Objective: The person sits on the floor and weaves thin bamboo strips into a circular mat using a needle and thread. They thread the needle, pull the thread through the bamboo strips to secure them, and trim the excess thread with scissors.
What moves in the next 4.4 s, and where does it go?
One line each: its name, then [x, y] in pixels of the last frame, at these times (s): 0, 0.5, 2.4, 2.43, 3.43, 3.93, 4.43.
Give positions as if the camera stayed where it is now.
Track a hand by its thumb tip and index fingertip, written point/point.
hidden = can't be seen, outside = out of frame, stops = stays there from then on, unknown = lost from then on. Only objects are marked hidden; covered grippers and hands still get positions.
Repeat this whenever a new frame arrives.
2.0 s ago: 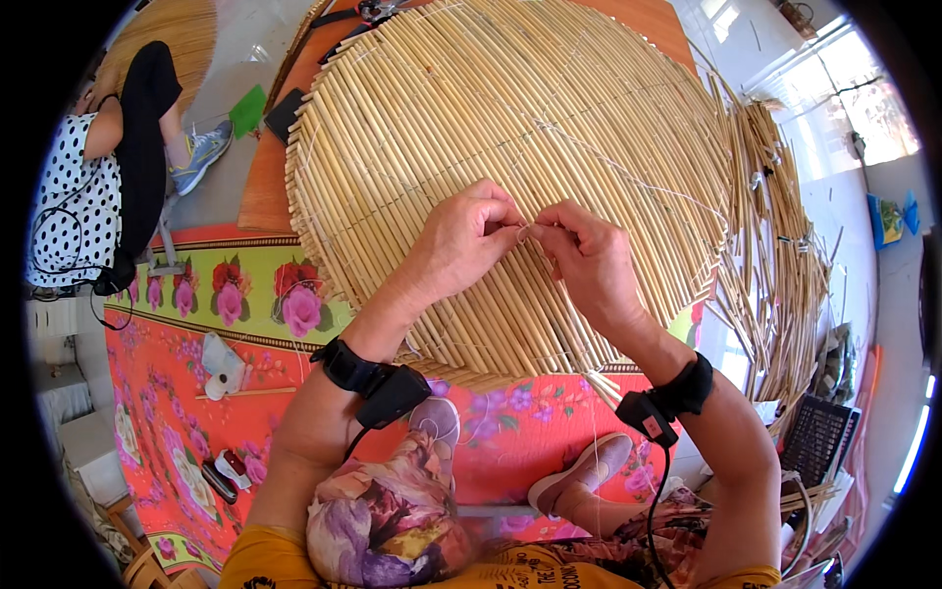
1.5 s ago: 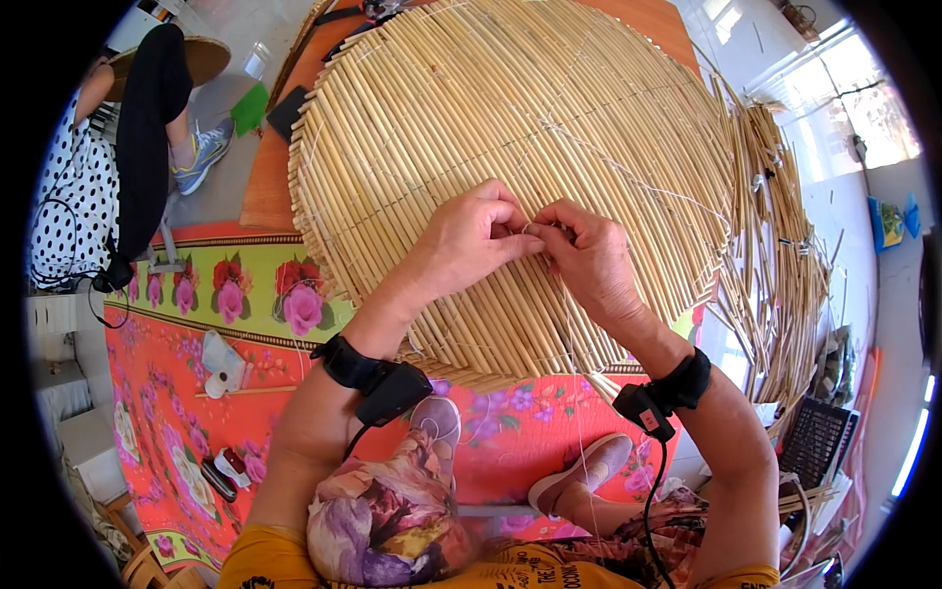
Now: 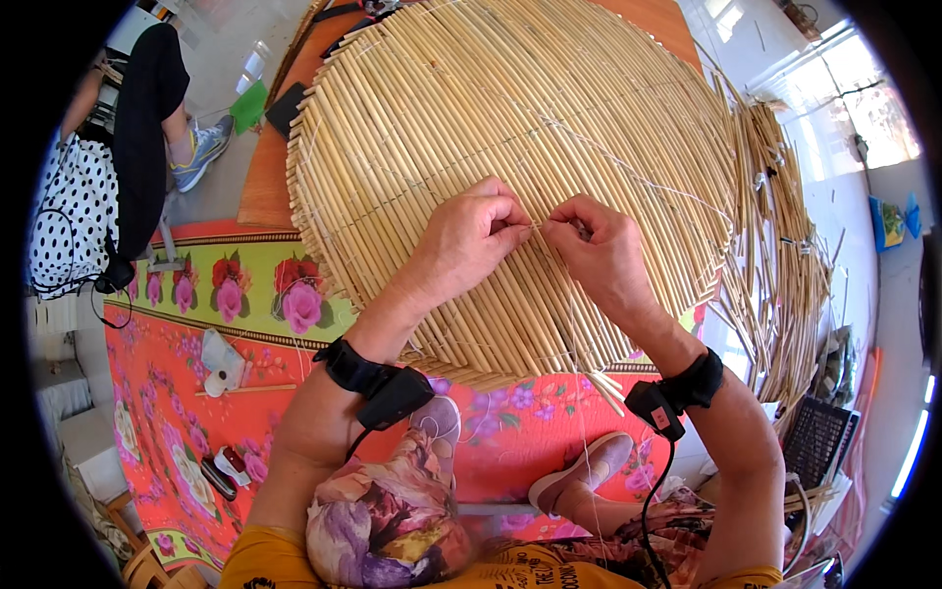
left hand: [524, 234]/[519, 228] [524, 229]/[520, 228] [519, 236]/[524, 229] [518, 236]/[524, 229] [517, 225]/[519, 215] [512, 207]/[519, 203] [523, 232]/[524, 232]

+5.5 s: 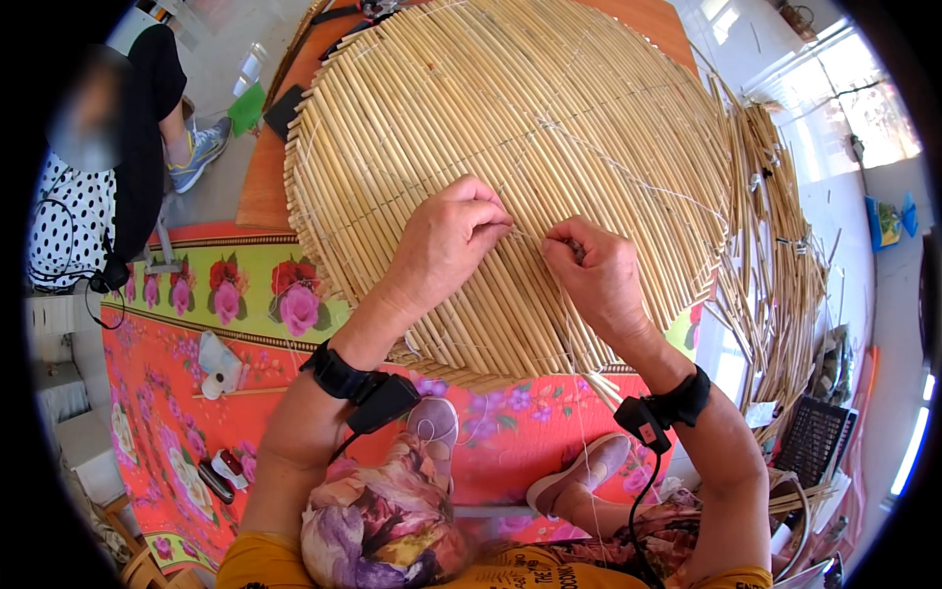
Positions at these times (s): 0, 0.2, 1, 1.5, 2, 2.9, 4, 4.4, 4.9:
thin white thread: [527, 236] [528, 239] [533, 242] [523, 239] [522, 238] [525, 243] [531, 252] stops
left hand: [502, 230]/[504, 220] [502, 234]/[502, 224] [514, 253]/[521, 220] [493, 231]/[488, 225] [488, 230]/[483, 228] [488, 225]/[480, 226] [482, 226]/[482, 210] [517, 264]/[503, 242] [504, 246]/[500, 242]
right hand: [554, 244]/[556, 243] [556, 247]/[558, 246] [554, 253]/[556, 252] [555, 251]/[558, 252] [558, 253]/[560, 254] [563, 261]/[565, 262] [564, 266]/[566, 266] [564, 264]/[564, 263] [566, 260]/[568, 259]

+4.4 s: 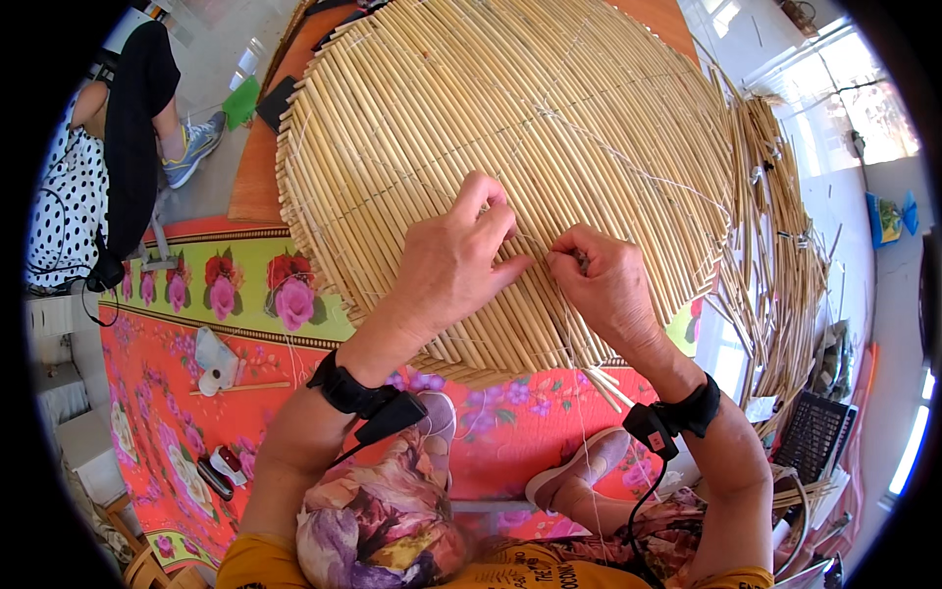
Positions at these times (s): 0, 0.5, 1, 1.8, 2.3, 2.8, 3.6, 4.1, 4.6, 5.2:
thin white thread: [536, 250] [535, 243] [532, 241] [538, 239] [526, 257] [558, 252] hidden hidden hidden [529, 295]
yellow-handled thread snips: hidden hidden hidden hidden hidden hidden [591, 565] [591, 565] [643, 535] [764, 430]
left hand: [515, 256]/[501, 234] [501, 237]/[497, 234] [493, 226]/[489, 222] [499, 231]/[500, 223] [500, 223]/[491, 221] [487, 209]/[481, 205] [418, 452]/[438, 448] [412, 550]/[438, 540] [412, 513]/[442, 518] [489, 277]/[481, 257]
right hand: [564, 256]/[563, 255] [566, 252]/[567, 251] [566, 252]/[568, 253] [570, 249]/[567, 254] [555, 268]/[540, 275] [634, 306]/[621, 282] [611, 491]/[611, 484] [574, 508]/[575, 506] [556, 525]/[556, 521] [753, 374]/[739, 377]

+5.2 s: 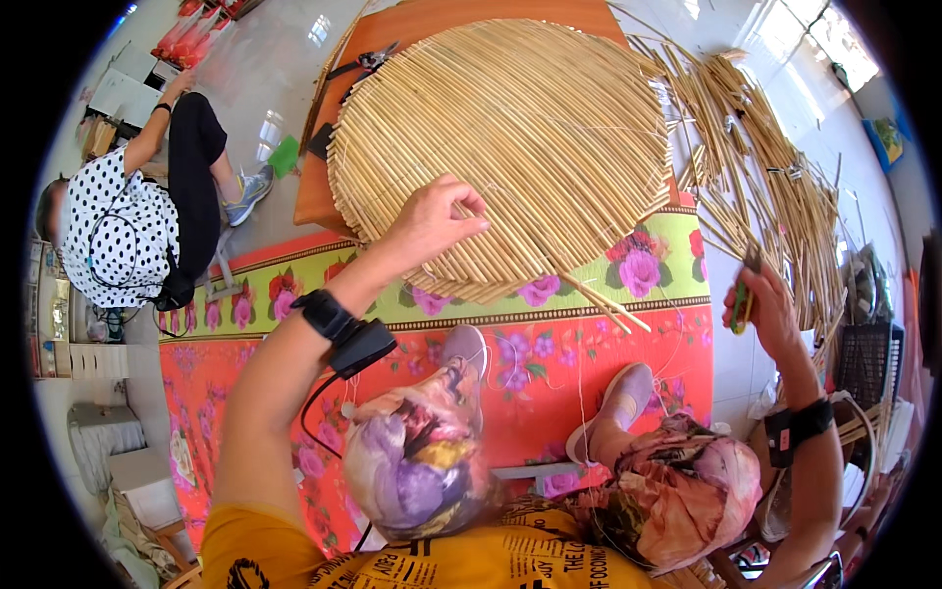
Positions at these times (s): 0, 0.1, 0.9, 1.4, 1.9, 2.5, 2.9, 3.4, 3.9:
thin white thread: [515, 239] [512, 228] [509, 200] [503, 195] [511, 197] [513, 196] [493, 204] stops
yellow-handled thread snips: [745, 292] [701, 244] [529, 135] [511, 141] [526, 138] [513, 130] [485, 150] [479, 151] [476, 149]
left hand: [481, 228]/[474, 217] [481, 216]/[470, 207] [487, 190]/[482, 187] [487, 190]/[482, 189] [482, 197]/[477, 192] [485, 207]/[477, 201] [481, 203]/[479, 203] stops
right hand: [745, 274]/[735, 283] [701, 235]/[691, 244] [547, 203]/[559, 208] [523, 203]/[538, 207] [540, 200]/[551, 204] [541, 181]/[550, 188] [516, 217]/[533, 204] stops

